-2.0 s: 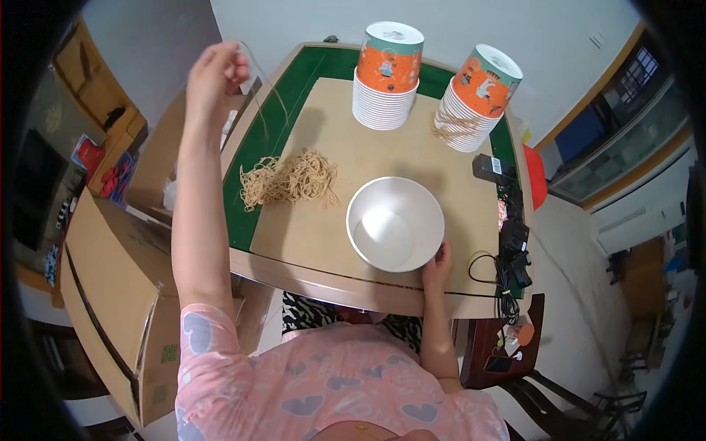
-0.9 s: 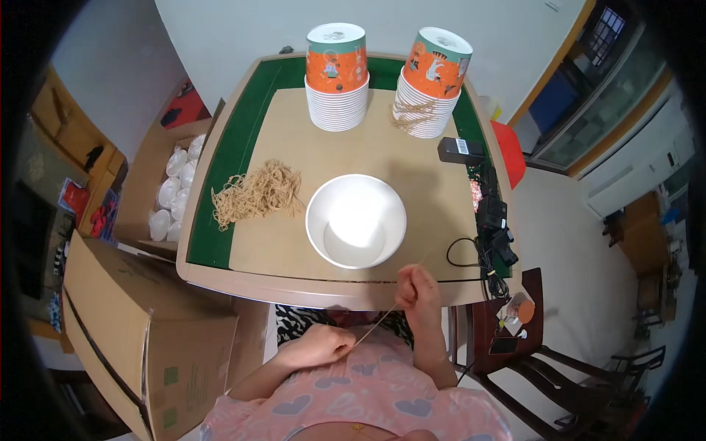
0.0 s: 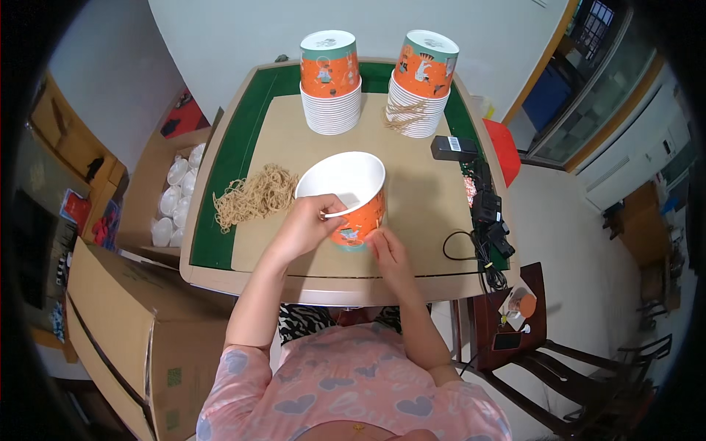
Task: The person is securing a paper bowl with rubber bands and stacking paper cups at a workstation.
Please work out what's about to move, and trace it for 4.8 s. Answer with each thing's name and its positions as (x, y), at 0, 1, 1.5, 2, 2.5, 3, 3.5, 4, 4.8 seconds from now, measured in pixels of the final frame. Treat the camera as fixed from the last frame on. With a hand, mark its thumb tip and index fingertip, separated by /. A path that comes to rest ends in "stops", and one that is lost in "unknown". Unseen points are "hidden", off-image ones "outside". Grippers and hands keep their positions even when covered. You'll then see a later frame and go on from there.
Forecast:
piece of tan twine: (379, 229) (363, 225) (363, 259) (366, 253) (364, 256) (375, 245) (377, 247) (368, 218) (365, 210)
left hand: (340, 222)/(341, 216) (348, 222)/(353, 211) (360, 250)/(351, 260) (360, 249)/(358, 257) (361, 248)/(358, 252) (358, 212)/(364, 207) (365, 224)/(369, 220) (359, 214)/(357, 209) (364, 212)/(359, 180)
right hand: (377, 235)/(368, 243) (367, 230)/(361, 239) (361, 260)/(361, 259) (370, 255)/(373, 251) (368, 254)/(370, 250) (378, 234)/(382, 233) (372, 230)/(377, 231) (384, 230)/(388, 222) (374, 209)/(373, 183)

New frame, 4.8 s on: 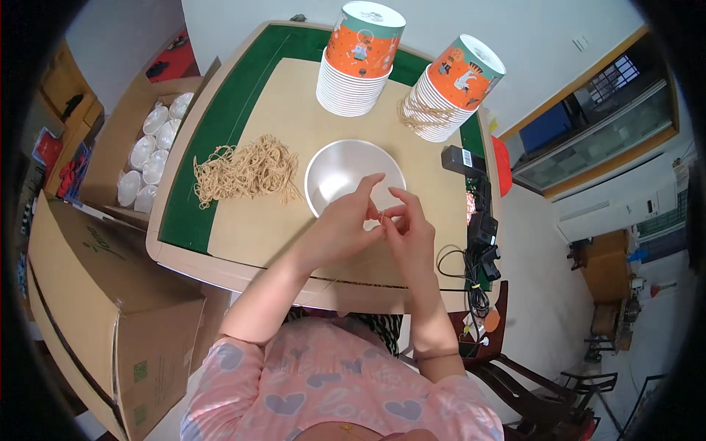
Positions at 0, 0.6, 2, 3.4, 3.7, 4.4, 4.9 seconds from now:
piece of tan twine: (381, 218) (373, 225) (344, 229) (348, 232) (346, 230) (327, 241) (322, 241)
left hand: (381, 222)/(381, 184) (378, 206)/(381, 194) (389, 217)/(381, 215) (395, 206)/(388, 214) (386, 206)/(382, 212) (385, 215)/(384, 210) (378, 209)/(376, 203)
right hand: (388, 218)/(395, 191) (389, 218)/(390, 210) (402, 221)/(406, 219) (397, 214)/(400, 211) (391, 216)/(395, 212) (396, 199)/(397, 198) (383, 209)/(379, 204)

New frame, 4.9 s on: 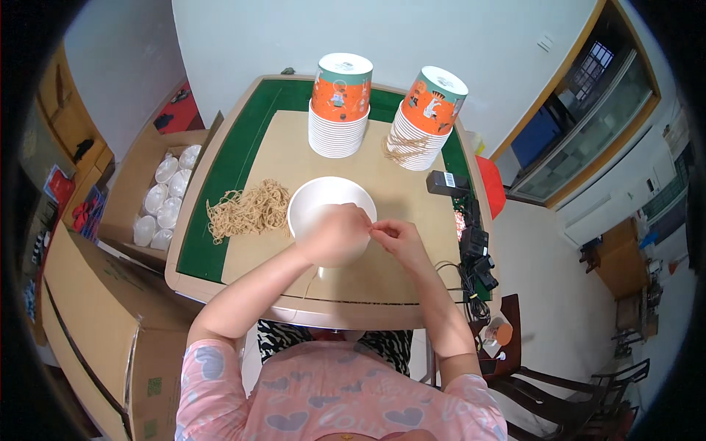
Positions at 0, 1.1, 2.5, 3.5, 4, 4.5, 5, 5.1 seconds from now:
piece of tan twine: (320, 265) (322, 259) (354, 232) (353, 231) (355, 231) (356, 229) (366, 227) (367, 231)
left hand: (365, 232)/(364, 227) (359, 225)/(355, 223) (347, 236)/(348, 228) (344, 225)/(344, 226) (346, 228)/(347, 226) (351, 230)/(349, 229) (362, 235)/(356, 237) (367, 234)/(363, 236)

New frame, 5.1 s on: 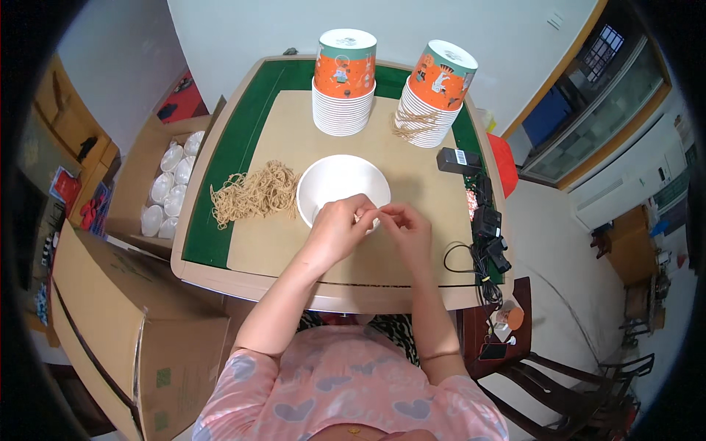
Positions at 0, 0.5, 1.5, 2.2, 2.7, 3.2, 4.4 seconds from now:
orange paper bowl with white inside: (343, 196) (343, 196) (369, 242) (362, 216) (362, 216) (362, 216) (342, 200)
piece of tan twine: (375, 211) (382, 216) (349, 198) (350, 221) (347, 224) (340, 227) (333, 194)
left hand: (374, 214)/(370, 216) (378, 210)/(374, 214) (317, 197)/(321, 176) (337, 285)/(348, 270) (336, 285)/(344, 261) (326, 282)/(330, 270) (363, 241)/(358, 236)
right hand: (380, 215)/(381, 210) (381, 221)/(384, 219) (420, 216)/(422, 209) (362, 295)/(356, 287) (337, 299)/(338, 279) (384, 269)/(378, 261) (371, 242)/(373, 235)

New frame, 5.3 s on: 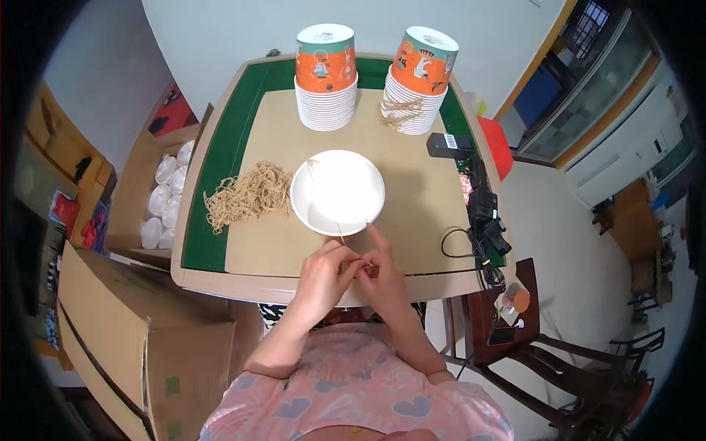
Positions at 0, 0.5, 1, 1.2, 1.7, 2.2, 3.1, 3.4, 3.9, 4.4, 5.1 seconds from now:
orange paper bowl with white inside: (338, 194) (338, 194) (340, 191) (339, 191) (340, 190) (339, 189) (339, 189) (340, 189) (339, 191) (333, 209) (330, 217)
piece of tan twine: (338, 226) (332, 215) (321, 192) (320, 192) (322, 191) (320, 189) (359, 233) (359, 234) (360, 217) (331, 212) (326, 215)
left hand: (359, 268)/(356, 259) (352, 250)/(349, 246) (357, 232)/(358, 224) (358, 230)/(359, 225) (360, 228)/(359, 224) (359, 228)/(359, 219) (355, 219)/(360, 214) (359, 219)/(359, 216) (358, 216)/(358, 207) (302, 203)/(303, 196) (301, 201)/(301, 188)
right hand: (357, 265)/(371, 229) (362, 257)/(367, 246) (372, 230)/(373, 227) (370, 233)/(370, 229) (373, 227)/(374, 223) (371, 230)/(373, 228) (370, 229)/(372, 229) (369, 228)/(372, 226) (369, 211)/(371, 206) (370, 221)/(371, 217) (372, 229)/(373, 227)

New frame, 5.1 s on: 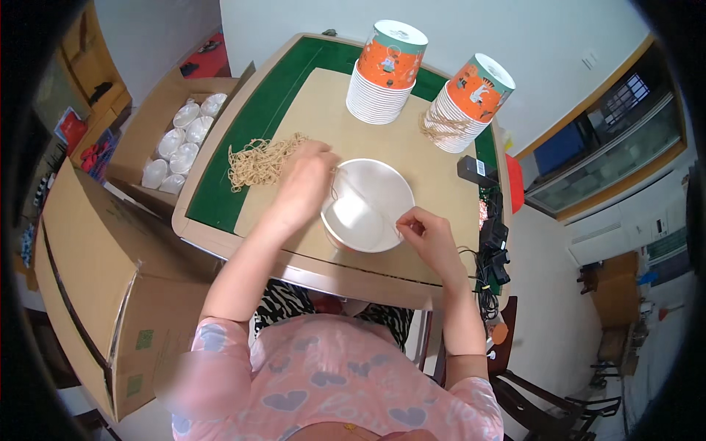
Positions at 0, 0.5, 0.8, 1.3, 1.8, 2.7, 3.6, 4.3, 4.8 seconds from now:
piece of tan twine: (364, 202) (404, 217) (346, 200) (344, 198) (384, 227) (385, 227) (348, 185) (347, 176) (388, 215)
left hand: (346, 181)/(348, 168) (400, 223)/(394, 221) (398, 222)/(394, 221) (399, 223)/(391, 218) (384, 230)/(378, 219) (383, 228)/(375, 225) (374, 228)/(385, 227) (378, 220)/(387, 216) (385, 219)/(385, 213)
right hand: (401, 228)/(402, 225) (413, 214)/(410, 210) (412, 220)/(410, 213) (406, 217)/(409, 214) (397, 217)/(398, 215) (395, 221)/(395, 218) (389, 218)/(388, 218) (401, 206)/(403, 205) (393, 210)/(393, 209)

